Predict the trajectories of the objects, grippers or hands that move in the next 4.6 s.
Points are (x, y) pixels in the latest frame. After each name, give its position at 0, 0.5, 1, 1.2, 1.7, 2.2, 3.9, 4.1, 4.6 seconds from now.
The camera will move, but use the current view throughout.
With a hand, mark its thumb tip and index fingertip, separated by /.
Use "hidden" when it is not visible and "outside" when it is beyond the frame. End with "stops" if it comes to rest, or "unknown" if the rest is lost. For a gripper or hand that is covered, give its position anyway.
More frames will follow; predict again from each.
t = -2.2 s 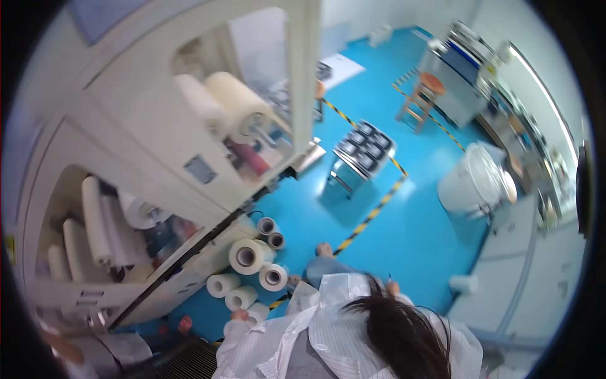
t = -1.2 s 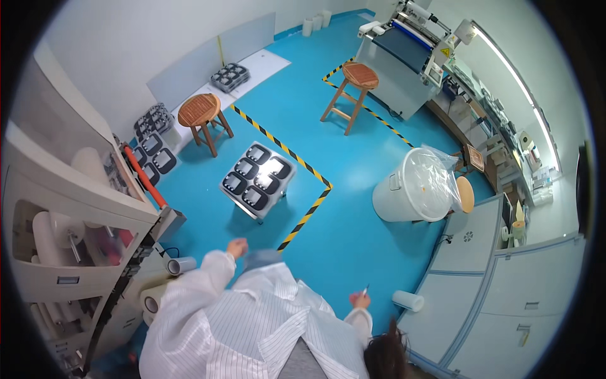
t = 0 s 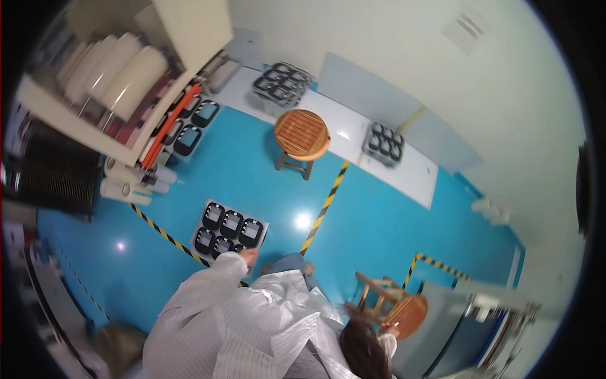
small knife with white handle: (395, 325) (349, 179) hidden hidden hidden (232, 125) (255, 127) (229, 127) (220, 159)
clear sheets printed with six black frames: hidden (186, 135) (186, 135) (186, 135) (186, 135) (186, 135) (234, 167) (244, 167) (257, 177)
left hand: (251, 252)/(254, 249) (259, 253)/(259, 251) (364, 225)/(362, 222) (365, 202)/(366, 201) (314, 146)/(314, 145) (293, 132)/(289, 129) (276, 215)/(260, 216) (283, 210)/(266, 217) (300, 216)/(282, 228)
right hand: (393, 311)/(392, 312) (352, 184)/(352, 187) (330, 167)/(328, 164) (327, 157)/(326, 152) (298, 129)/(296, 128) (230, 128)/(232, 132) (262, 123)/(256, 132) (238, 118)/(225, 125) (227, 149)/(215, 159)

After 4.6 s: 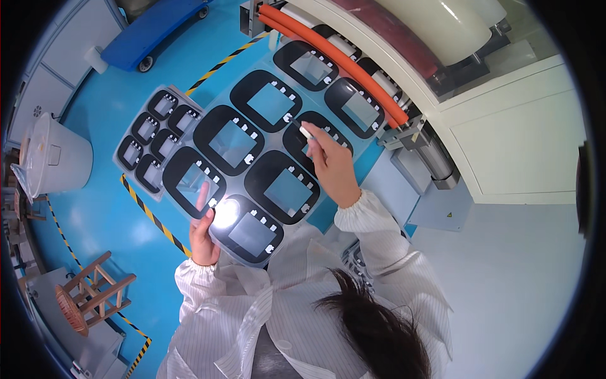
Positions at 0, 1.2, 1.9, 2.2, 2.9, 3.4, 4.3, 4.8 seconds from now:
small knife with white handle: (304, 131) hidden (432, 120) (440, 118) (369, 140) (325, 175) (317, 87) (256, 37)
clear sheets printed with six black frames: (256, 163) (250, 194) (187, 308) (187, 305) (194, 178) (209, 197) (245, 127) (272, 139)
continuous film strip printed with black frames: (331, 87) (331, 87) (391, 74) (386, 64) (288, 79) (263, 101) (323, 52) (350, 38)
left hand: (210, 211)/(206, 187) (202, 237)/(192, 208) (152, 253)/(129, 220) (153, 250)/(132, 214) (138, 230)/(127, 194) (135, 210)/(146, 178) (173, 226)/(158, 189) (200, 253)/(169, 219)
right hand: (313, 143)/(305, 125) (366, 171)/(359, 168) (436, 130)/(425, 126) (444, 128)/(434, 123) (378, 147)/(365, 158) (341, 176)/(324, 189) (328, 99)/(320, 93) (267, 44)/(258, 36)

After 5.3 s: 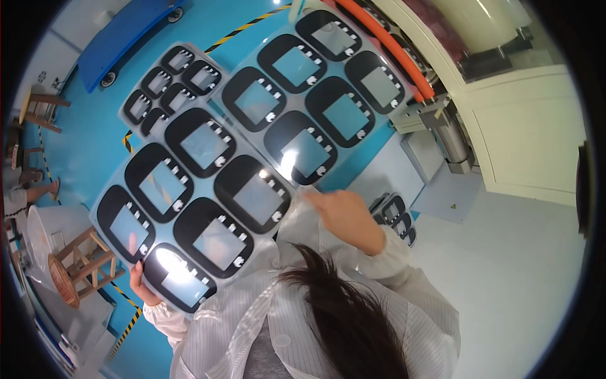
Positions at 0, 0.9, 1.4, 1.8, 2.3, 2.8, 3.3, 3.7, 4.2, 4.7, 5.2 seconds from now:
small knife with white handle: (258, 117) (296, 201) (321, 59) (288, 57) (391, 158) (360, 142) (346, 147) (373, 79) (341, 30) (308, 28) (344, 69)
clear sheets printed with six black frames: (187, 208) (254, 138) (276, 133) (263, 144) (206, 118) (158, 93) (203, 52) stops
clear sheets printed with six black frames: hidden hidden hidden (365, 56) (365, 56) (349, 47) (341, 57) (321, 71) (336, 76) (318, 93) (302, 99)
continuous film strip printed with black frames: (312, 90) (336, 80) (368, 58) hidden hidden hidden hidden hidden hidden (420, 22) (420, 22)
left hand: (140, 264)/(136, 232) (168, 178)/(205, 164) (211, 194)/(212, 161) (203, 211)/(201, 172) (156, 173)/(158, 148) (124, 121)/(130, 117) (227, 114)/(244, 94) (260, 121)/(256, 100) (279, 127)/(268, 107) (255, 151)/(245, 130) (231, 159)/(225, 138)
right hand: (319, 203)/(311, 195) (312, 204)/(299, 209) (328, 66)/(324, 53) (293, 64)/(290, 59) (396, 160)/(390, 165) (373, 146)/(360, 147) (361, 150)/(350, 158) (382, 89)/(377, 85) (348, 34)/(343, 26) (316, 35)/(312, 28) (335, 73)/(332, 75)

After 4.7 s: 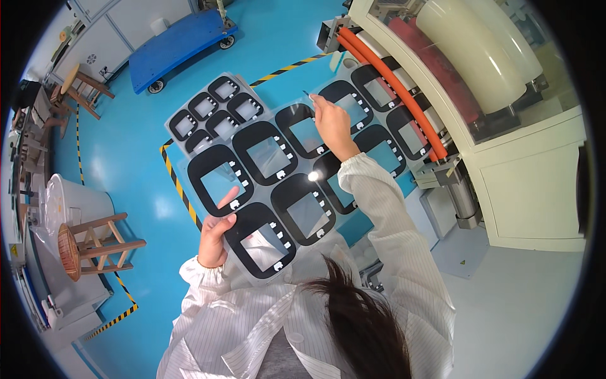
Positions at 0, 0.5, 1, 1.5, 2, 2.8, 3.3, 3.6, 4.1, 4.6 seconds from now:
small knife with white handle: (311, 98) (336, 143) (360, 193) (355, 198) (372, 148) (327, 89) (379, 211) (382, 188) (373, 180) (362, 186)
clear sheets printed with six black frames: (284, 180) (274, 181) (215, 175) (302, 152) (330, 133) (302, 155) (281, 168) (293, 147) (320, 148) (345, 126)
continuous film strip printed with black frames: (388, 109) (388, 109) (387, 120) (413, 106) (409, 85) (393, 95) (393, 95) (390, 105) (398, 106) (413, 96)
left hand: (234, 215)/(236, 193) (215, 218)/(220, 197) (169, 214)/(170, 189) (256, 152)/(269, 144) (280, 163)/(278, 145) (249, 195)/(251, 171) (228, 202)/(230, 179) (248, 175)/(249, 156) (286, 161)/(286, 147) (296, 154)/(297, 146)
right hand: (316, 105)/(315, 97) (329, 144)/(328, 145) (370, 194)/(363, 195) (365, 201)/(356, 203) (382, 159)/(378, 148) (336, 104)/(330, 89) (396, 210)/(386, 201) (389, 196)/(381, 196) (382, 188)/(370, 187) (370, 196)/(360, 197)

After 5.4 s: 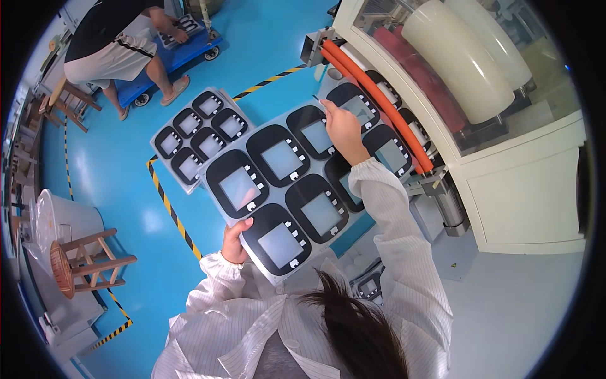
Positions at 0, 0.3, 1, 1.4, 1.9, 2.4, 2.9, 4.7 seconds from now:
small knife with white handle: (320, 101) (338, 134) (379, 220) (367, 208) (356, 202) (309, 235) (351, 123) (355, 206)
clear sheets printed with six black frames: (296, 182) (281, 194) (205, 126) (199, 133) (193, 132) (198, 133) stops
clear sheets printed with six black frames: hidden (362, 136) (362, 136) (348, 149) (358, 139) (309, 169) (303, 177) (257, 184)
left hand: (247, 220)/(249, 197) (234, 236)/(236, 210) (176, 147)/(183, 144) (169, 159)/(163, 155) (188, 187)/(171, 161) (235, 190)/(254, 168) (253, 208)/(256, 182) (218, 214)/(215, 189)
right hand: (327, 111)/(322, 101) (340, 146)/(330, 134) (386, 226)/(380, 221) (372, 215)/(363, 213) (365, 208)/(353, 210) (322, 242)/(316, 242) (357, 131)/(353, 120) (365, 212)/(352, 217)

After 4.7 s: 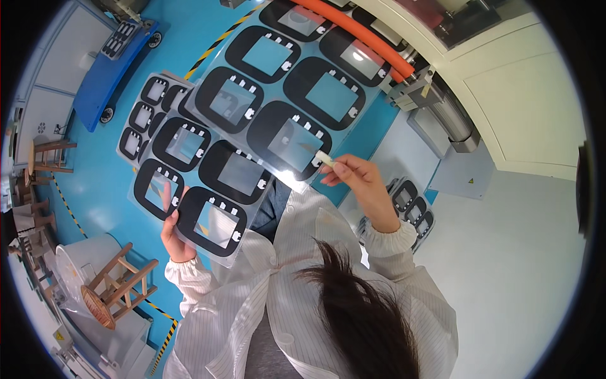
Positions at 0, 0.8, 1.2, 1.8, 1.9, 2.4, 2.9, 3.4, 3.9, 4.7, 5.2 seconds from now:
small knife with white handle: (323, 157) (313, 156) (299, 55) (242, 72) (259, 84) (358, 167) (343, 174) (318, 203) (313, 246) (272, 82) (224, 76)
clear sheets printed with six black frames: (206, 163) (259, 127) (252, 136) (229, 171) (228, 172) (225, 152) (240, 163) (249, 154) (274, 149) (235, 160) (229, 180)
continuous film strip printed with black frames: (294, 81) (307, 50) (302, 34) (297, 65) (297, 65) (297, 65) (295, 100) (279, 100) (312, 94) (310, 58) (313, 65)
left hand: (175, 214)/(170, 185) (218, 167)/(215, 138) (208, 193)/(205, 160) (190, 232)/(187, 195) (191, 231)/(185, 195) (188, 206)/(184, 172) (206, 220)/(200, 185) (207, 211)/(207, 180) (226, 210)/(235, 187) (193, 223)/(194, 192) (191, 247)/(185, 208)
right hand: (338, 163)/(324, 171) (330, 167)/(322, 160) (310, 64)/(300, 48) (258, 80)/(247, 71) (283, 98)/(266, 86) (370, 178)/(360, 180) (354, 180)/(343, 177) (329, 209)/(320, 216) (322, 252)/(316, 253) (283, 91)/(276, 76) (238, 85)/(230, 72)

